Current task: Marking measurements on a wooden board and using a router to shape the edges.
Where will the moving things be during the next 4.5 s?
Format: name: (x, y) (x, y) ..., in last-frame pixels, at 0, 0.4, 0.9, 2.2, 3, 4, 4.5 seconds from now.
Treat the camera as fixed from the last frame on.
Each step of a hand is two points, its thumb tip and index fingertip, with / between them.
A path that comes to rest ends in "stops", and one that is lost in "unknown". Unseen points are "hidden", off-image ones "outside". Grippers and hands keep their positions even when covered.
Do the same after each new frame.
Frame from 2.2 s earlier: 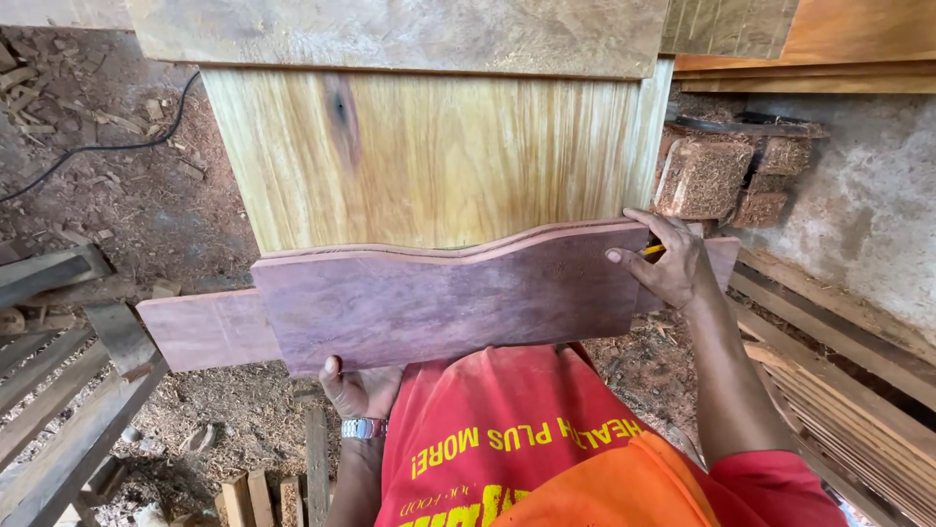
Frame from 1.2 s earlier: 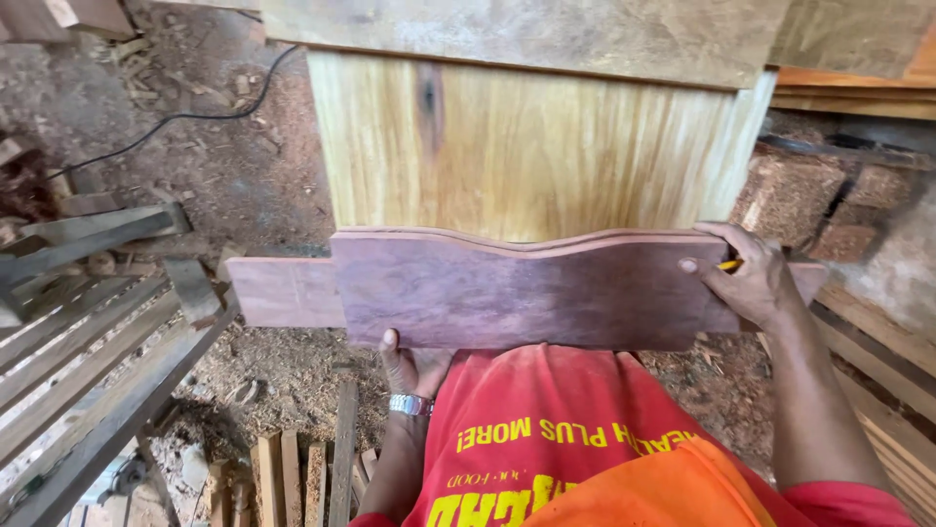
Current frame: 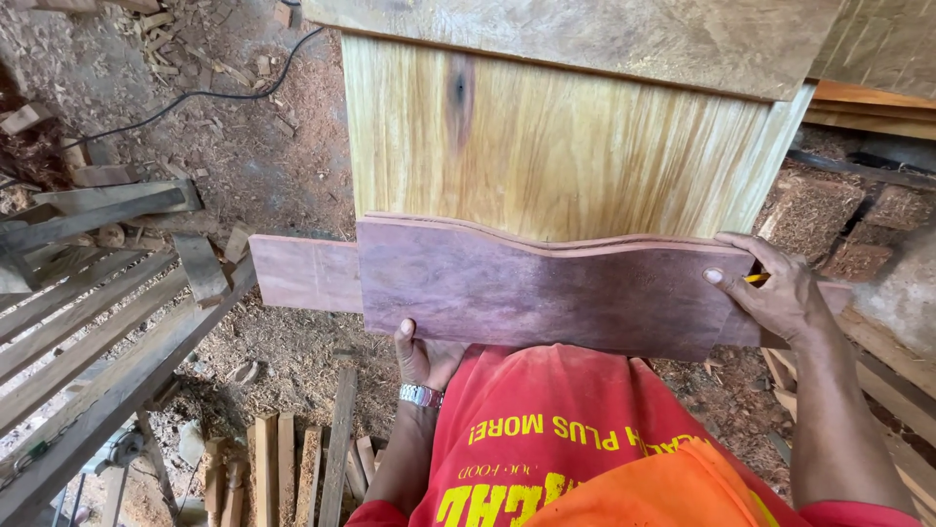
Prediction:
purple curved wooden rail: (541, 297) (549, 302) (552, 302) (526, 284) (543, 303) (518, 287) (517, 288)
yellow pencil: (755, 278) (755, 285) (761, 280) (748, 264) (749, 288) (741, 265) (802, 241)
left hand: (412, 326)/(437, 294) (413, 330)/(440, 296) (422, 330)/(446, 300) (425, 306)/(433, 286) (434, 314)/(435, 298) (418, 310)/(430, 292) (419, 313)/(430, 294)
right hand: (711, 285)/(723, 240) (710, 288)/(730, 246) (713, 284)/(735, 243) (699, 266)/(714, 226) (708, 290)/(724, 247) (697, 279)/(711, 225) (763, 225)/(791, 203)

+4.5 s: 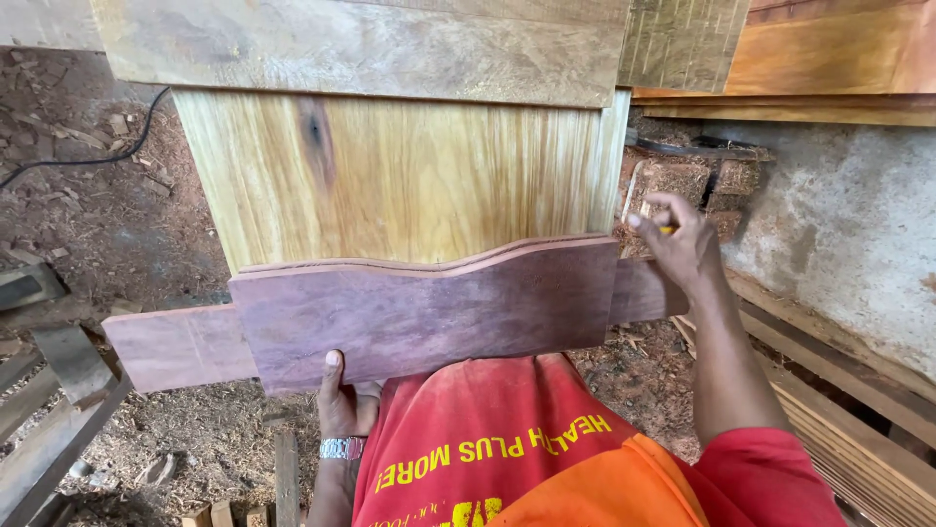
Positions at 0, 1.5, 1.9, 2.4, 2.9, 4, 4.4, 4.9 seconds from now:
purple curved wooden rail: (434, 315) (445, 322) (464, 327) (447, 335) (445, 335) (444, 332) (450, 327) (451, 323)
yellow pencil: (665, 230) hidden (618, 191) (293, 272) (275, 274) (340, 269) (364, 267) (423, 269)
left hand: (337, 357)/(350, 336) (342, 362)/(358, 344) (353, 367)/(365, 349) (344, 371)/(353, 348) (342, 372)/(356, 348) (341, 368)/(354, 347) stops
right hand: (631, 222)/(652, 200) (661, 205)/(681, 216) (636, 149)/(626, 155) (301, 276)/(294, 272) (280, 278)/(282, 270) (318, 267)/(328, 254) (376, 262)/(382, 254) (440, 265)/(435, 263)

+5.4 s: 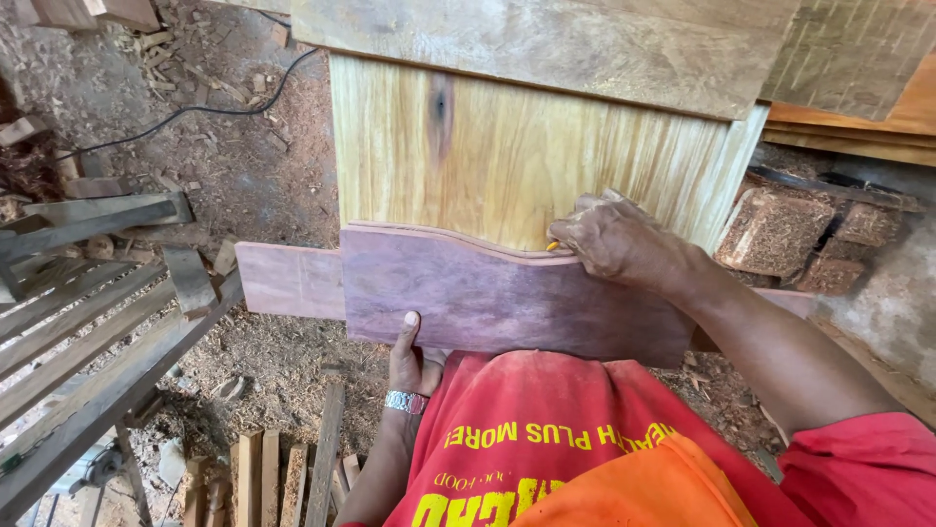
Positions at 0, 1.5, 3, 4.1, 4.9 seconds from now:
purple curved wooden rail: (516, 305) (508, 287) (508, 300) (515, 300) (523, 296)
yellow pencil: (553, 246) (708, 220) (370, 221) (453, 229) (590, 235)
right hand: (581, 240)/(561, 242) (743, 209)/(715, 203) (378, 212)/(385, 212) (455, 221)/(474, 220) (618, 220)/(602, 224)

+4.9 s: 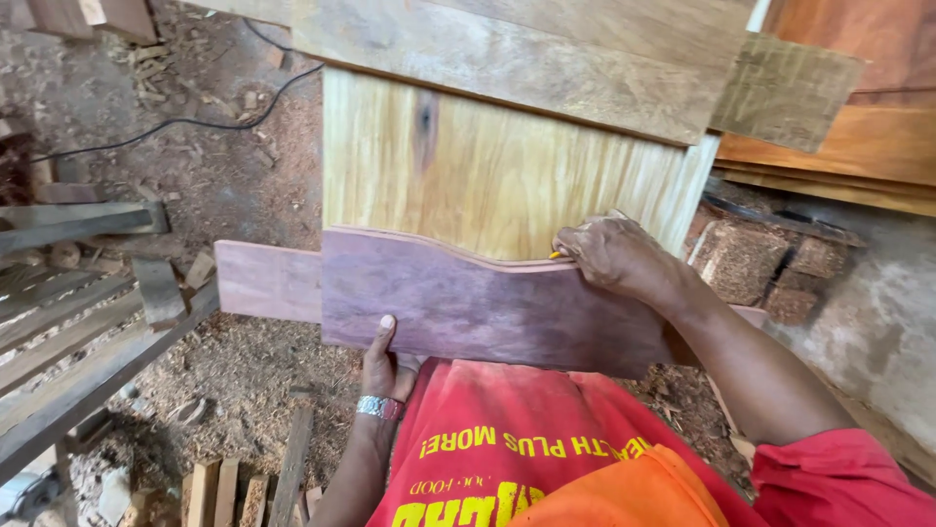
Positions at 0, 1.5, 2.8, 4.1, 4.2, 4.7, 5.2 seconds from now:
purple curved wooden rail: (494, 313) (497, 321) (617, 403) outside outside outside outside
light brown curved wooden rail: (519, 51) (519, 51) (519, 51) (519, 51) (519, 51) (519, 51) (586, 6)
yellow pencil: (556, 255) (730, 313) hidden hidden hidden outside hidden
left hand: (390, 323)/(401, 307) (378, 335)/(403, 315) (509, 363)/(512, 361) (622, 408)/(625, 399) (623, 418)/(625, 409) (617, 380)/(617, 374) (638, 261)/(637, 248)
right hand: (582, 240)/(568, 244) (779, 309)/(748, 335) (896, 489)/(888, 481) outside outside outside (878, 18)/(847, 38)

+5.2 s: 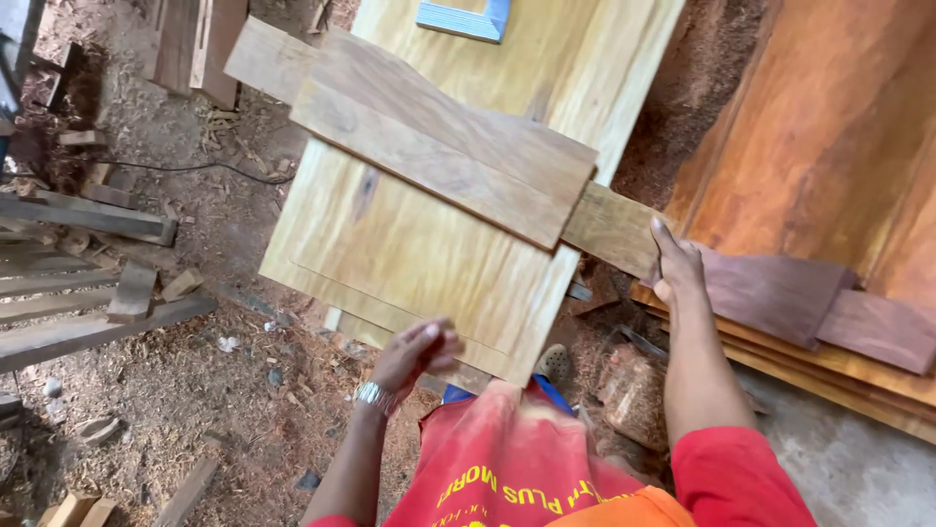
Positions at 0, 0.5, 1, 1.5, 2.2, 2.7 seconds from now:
light brown curved wooden rail: (446, 146) (437, 182) (708, 250) outside (737, 320) (726, 314)
yellow pencil: hidden hidden hidden outside (878, 330) outside
left hand: (434, 326)/(449, 322) (420, 201)/(434, 189) (712, 309)/(719, 290) (859, 379)/(864, 382) (554, 437)/(553, 428) (490, 454)/(494, 446)
right hand: (659, 224)/(655, 234) (617, 349)/(611, 349) outside outside (854, 339)/(866, 340) (908, 352)/(925, 355)

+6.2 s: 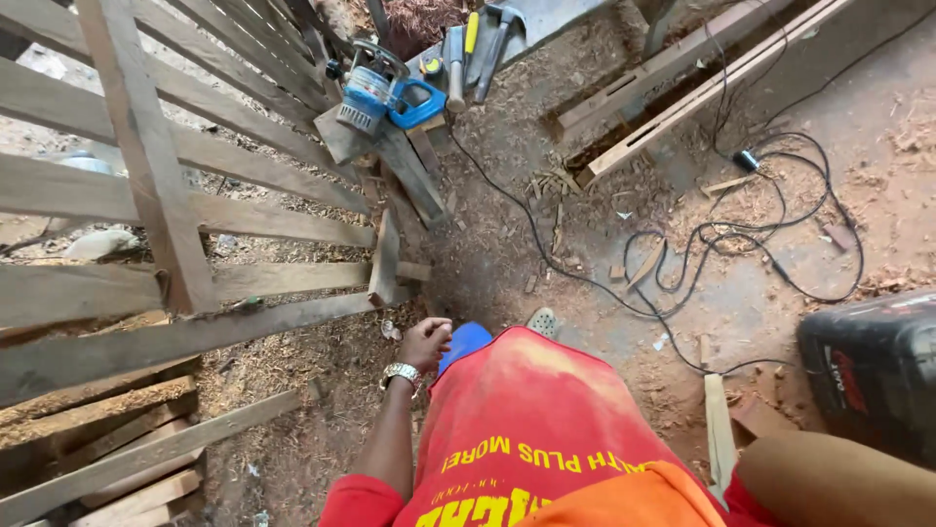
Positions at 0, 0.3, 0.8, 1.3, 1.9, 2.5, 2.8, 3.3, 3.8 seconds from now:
yellow pencil: hidden outside (468, 63) (474, 81) hidden hidden hidden hidden hidden
blue electric router: (374, 94) (374, 94) (374, 94) (395, 103) (434, 128) (659, 325) outside outside outside
left hand: (444, 326)/(447, 325) (408, 259)/(411, 258) (349, 110)/(328, 102) (366, 96)/(356, 91) (396, 145)/(383, 141) (630, 287)/(645, 271) outside outside outside
right hand: (875, 358)/(874, 334) (590, 36)/(590, 32) (469, 80)/(473, 85) (475, 95)/(483, 100) (607, 237)/(608, 245) (590, 378)/(598, 376) (606, 490)/outside outside outside

